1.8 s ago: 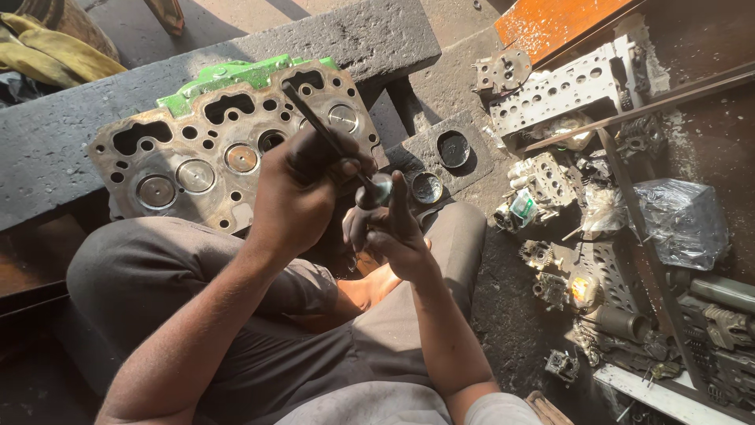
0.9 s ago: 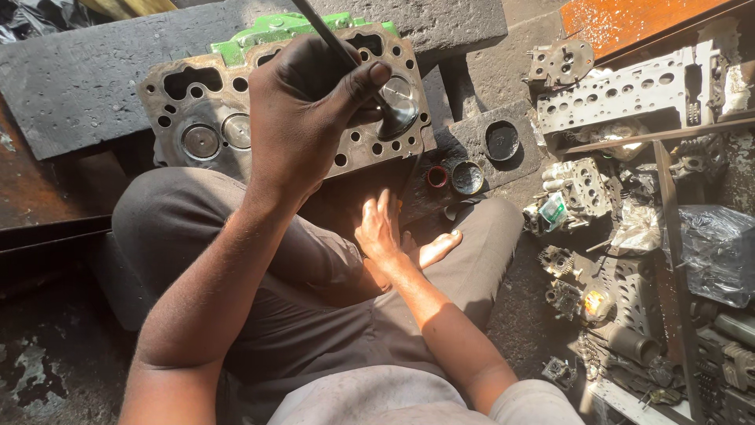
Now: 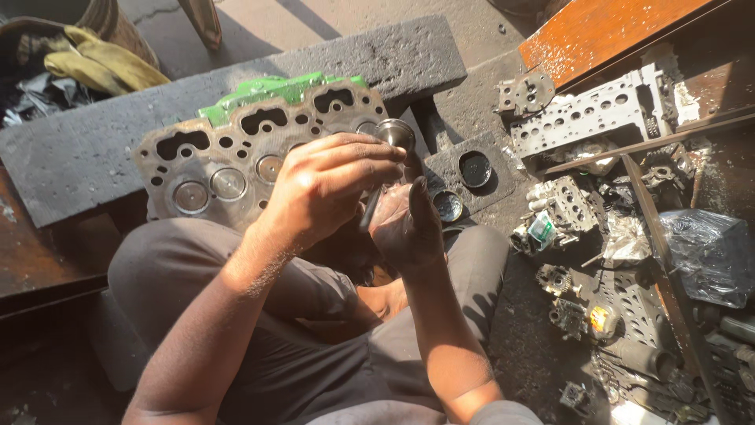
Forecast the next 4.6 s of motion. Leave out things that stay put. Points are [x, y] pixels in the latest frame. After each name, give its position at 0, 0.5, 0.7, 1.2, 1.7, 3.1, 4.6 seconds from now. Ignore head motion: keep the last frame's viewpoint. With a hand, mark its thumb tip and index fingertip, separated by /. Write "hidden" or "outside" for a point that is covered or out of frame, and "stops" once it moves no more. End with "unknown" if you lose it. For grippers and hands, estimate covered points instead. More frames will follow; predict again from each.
steel engine valve: [394, 137] [489, 97] [395, 119] [337, 132] [306, 156] stops
dark cloth rag: hidden [329, 222] [329, 222] hidden hidden [344, 238] [306, 154]
left hand: [376, 182]/[395, 169] [360, 151]/[351, 130] [246, 54]/[246, 58] [146, 23]/[181, 29] [143, 30]/[176, 38] [335, 145]/[318, 132] [222, 64]/[203, 43]
right hand: [423, 187]/[394, 147] [447, 126]/[481, 97] [379, 124]/[401, 108] [316, 138]/[324, 124] [324, 170]/[300, 131] [369, 240]/[366, 232] [317, 180]/[313, 177]

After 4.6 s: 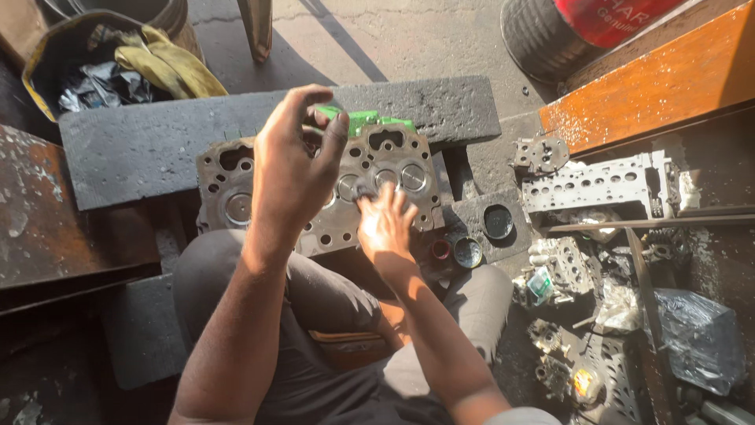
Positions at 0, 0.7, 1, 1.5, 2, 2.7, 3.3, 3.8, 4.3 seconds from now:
dark cloth rag: [366, 192] [362, 216] [413, 236] [412, 210] [412, 208] [474, 248] [460, 219] [482, 260] [446, 242]
valve lapping stick with yellow suction cup: hidden hidden hidden hidden hidden hidden hidden [469, 340] [452, 285]
left hand: [345, 119]/[329, 97] [355, 135]/[344, 114] [413, 195]/[400, 173] [414, 178]/[412, 174] [413, 211]/[426, 192] [468, 277]/[485, 249] [472, 245]/[473, 233] [470, 288]/[494, 270] [476, 269]/[459, 257]
right hand: [365, 216]/[360, 211] [374, 230]/[361, 224] [411, 227]/[410, 198] [403, 247]/[421, 255] [402, 287]/[408, 283] [467, 262]/[463, 247] [478, 262]/[474, 246] [478, 313]/[482, 313] [457, 282]/[445, 276]

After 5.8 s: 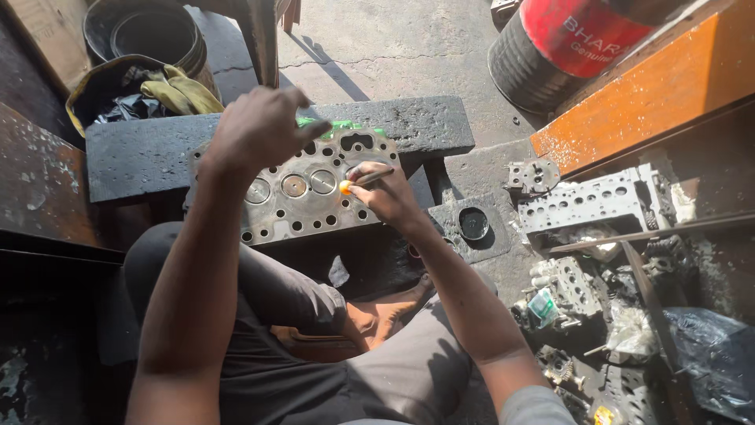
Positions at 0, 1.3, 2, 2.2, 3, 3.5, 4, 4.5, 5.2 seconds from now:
steel engine valve: [322, 182] [306, 168] [310, 161] [307, 169] [311, 174] hidden hidden hidden [311, 168]
valve lapping stick with yellow suction cup: [367, 179] [304, 141] [314, 139] [309, 145] [317, 152] [342, 121] [329, 136] [317, 151] [318, 149]
left hand: [326, 138]/[297, 119] [245, 49]/[240, 49] [243, 52]/[239, 52] [245, 55]/[242, 54] [264, 69]/[260, 68] [314, 122]/[300, 90] [301, 104]/[332, 97] [308, 87]/[317, 77] [348, 142]/[324, 103]
right hand: [348, 189]/[350, 180] [314, 131]/[313, 124] [328, 138]/[325, 127] [328, 145]/[320, 139] [319, 149]/[321, 139] [357, 80]/[345, 80] [325, 97]/[366, 79] [325, 131]/[328, 130] [357, 104]/[357, 100]

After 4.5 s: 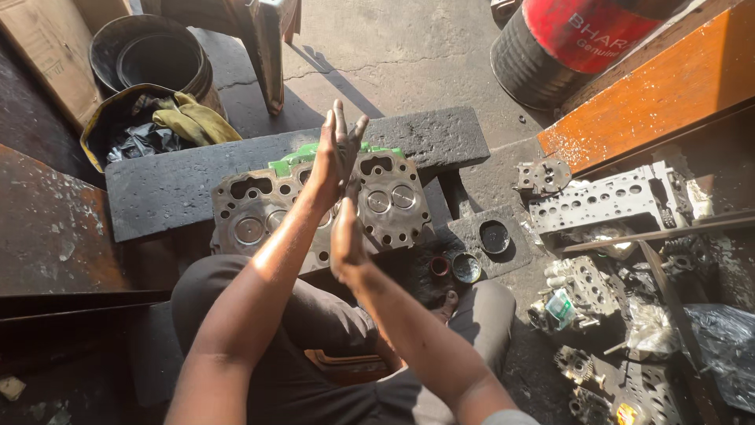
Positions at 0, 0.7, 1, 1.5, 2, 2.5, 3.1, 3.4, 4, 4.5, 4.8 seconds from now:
steel engine valve: hidden [343, 206] [341, 206] [339, 206] [332, 203] [337, 197] [326, 200] [335, 199] [332, 203] [339, 209] [345, 211]
left hand: [343, 131]/[346, 113] [389, 188]/[359, 145] [364, 165]/[350, 137] [281, 90]/[250, 70] [249, 106]/[238, 97] [261, 109]/[250, 98] [268, 109]/[260, 99] [266, 108]/[258, 98] [277, 115]/[273, 106] [350, 163]/[350, 148] [371, 183]/[377, 179]
right hand: [361, 173]/[359, 166] [390, 141]/[385, 132] [377, 137]/[381, 120] [361, 195]/[354, 184] [346, 191]/[348, 185] [363, 195]/[351, 181] [350, 188]/[347, 179] [357, 186]/[353, 181] [359, 184]/[349, 179] [376, 216]/[378, 196] [455, 285]/[453, 268]

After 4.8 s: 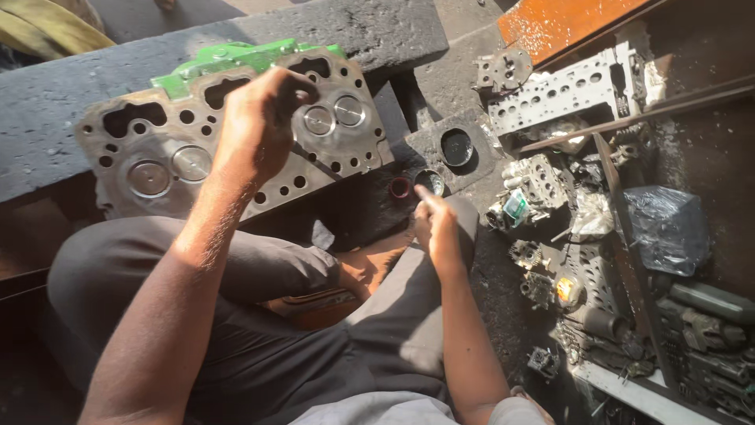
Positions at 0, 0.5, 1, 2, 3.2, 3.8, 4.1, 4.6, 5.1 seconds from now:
steel engine valve: [275, 134] [290, 137] hidden hidden hidden hidden hidden hidden hidden
valve lapping stick with yellow suction cup: [281, 111] [286, 114] [289, 102] [290, 97] [269, 95] [286, 101] [283, 98] stops
left hand: [302, 90]/[310, 84] [309, 82]/[276, 83] [307, 88]/[274, 86] [313, 99]/[275, 87] [293, 92]/[264, 80] [304, 98]/[275, 90] [303, 98]/[275, 94] [305, 38]/outside [229, 10]/outside
right hand: [420, 204]/[417, 186] [406, 217]/[407, 211] [404, 217]/[405, 202] [301, 172]/[291, 153] [283, 178]/[290, 141] [328, 233]/[327, 228] [329, 226]/[334, 214] [287, 26]/[271, 28] [280, 53]/[302, 19]

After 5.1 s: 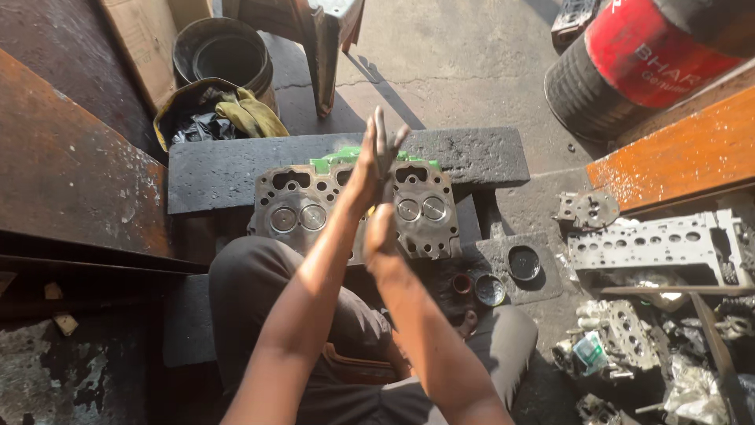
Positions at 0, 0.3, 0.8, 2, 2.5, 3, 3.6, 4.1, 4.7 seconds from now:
steel engine valve: hidden [375, 210] hidden [363, 208] [355, 207] [360, 202] [363, 203] [363, 209] [371, 209]
valve lapping stick with yellow suction cup: [387, 189] [381, 202] hidden [378, 196] [372, 197] [377, 196] [381, 192] [377, 196] [384, 204]
left hand: [374, 135]/[384, 119] [398, 193]/[384, 149] [382, 197]/[369, 167] [280, 113]/[291, 115] [286, 116]/[295, 117] [291, 114]/[297, 115] [299, 121]/[305, 121] [306, 124]/[310, 122] [306, 122]/[310, 121]
right hand: [397, 163]/[416, 145] [400, 136]/[440, 118] [450, 124]/[439, 112] [383, 194]/[371, 187] [384, 198]/[389, 182] [406, 185]/[403, 184] [387, 189]/[381, 182] [385, 197]/[388, 173] [384, 197]/[383, 191]

